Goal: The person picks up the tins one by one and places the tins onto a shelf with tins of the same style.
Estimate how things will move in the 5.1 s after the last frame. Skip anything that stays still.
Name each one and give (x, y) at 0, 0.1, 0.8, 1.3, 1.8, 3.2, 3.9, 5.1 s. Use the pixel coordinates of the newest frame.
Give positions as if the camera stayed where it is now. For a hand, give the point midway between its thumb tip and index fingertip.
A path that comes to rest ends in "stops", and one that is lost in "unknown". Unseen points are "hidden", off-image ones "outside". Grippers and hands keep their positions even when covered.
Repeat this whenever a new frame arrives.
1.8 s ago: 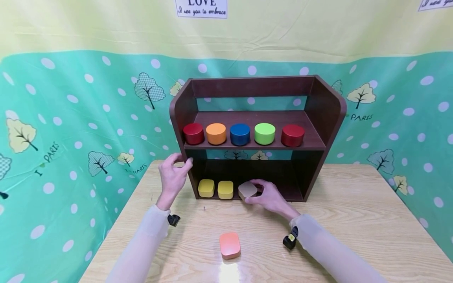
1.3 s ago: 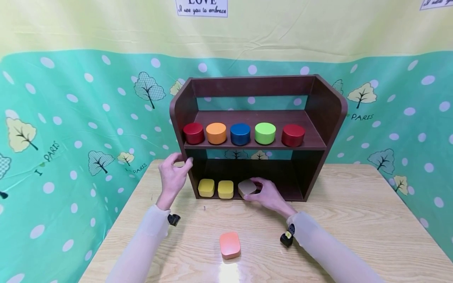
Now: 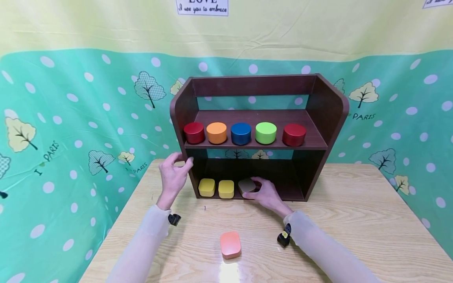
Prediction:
right hand: (245, 187) (245, 187) (249, 190) (253, 195) (252, 206) (239, 235) (233, 243) (229, 247)

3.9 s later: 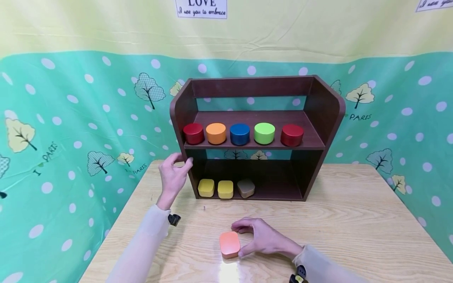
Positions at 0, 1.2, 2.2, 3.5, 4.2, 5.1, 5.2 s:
orange square tin: (229, 244) (229, 243) (237, 238) (257, 216) (267, 203) (271, 195) (271, 194)
right hand: (232, 243) (228, 247) (236, 240) (258, 217) (267, 203) (272, 196) (272, 195)

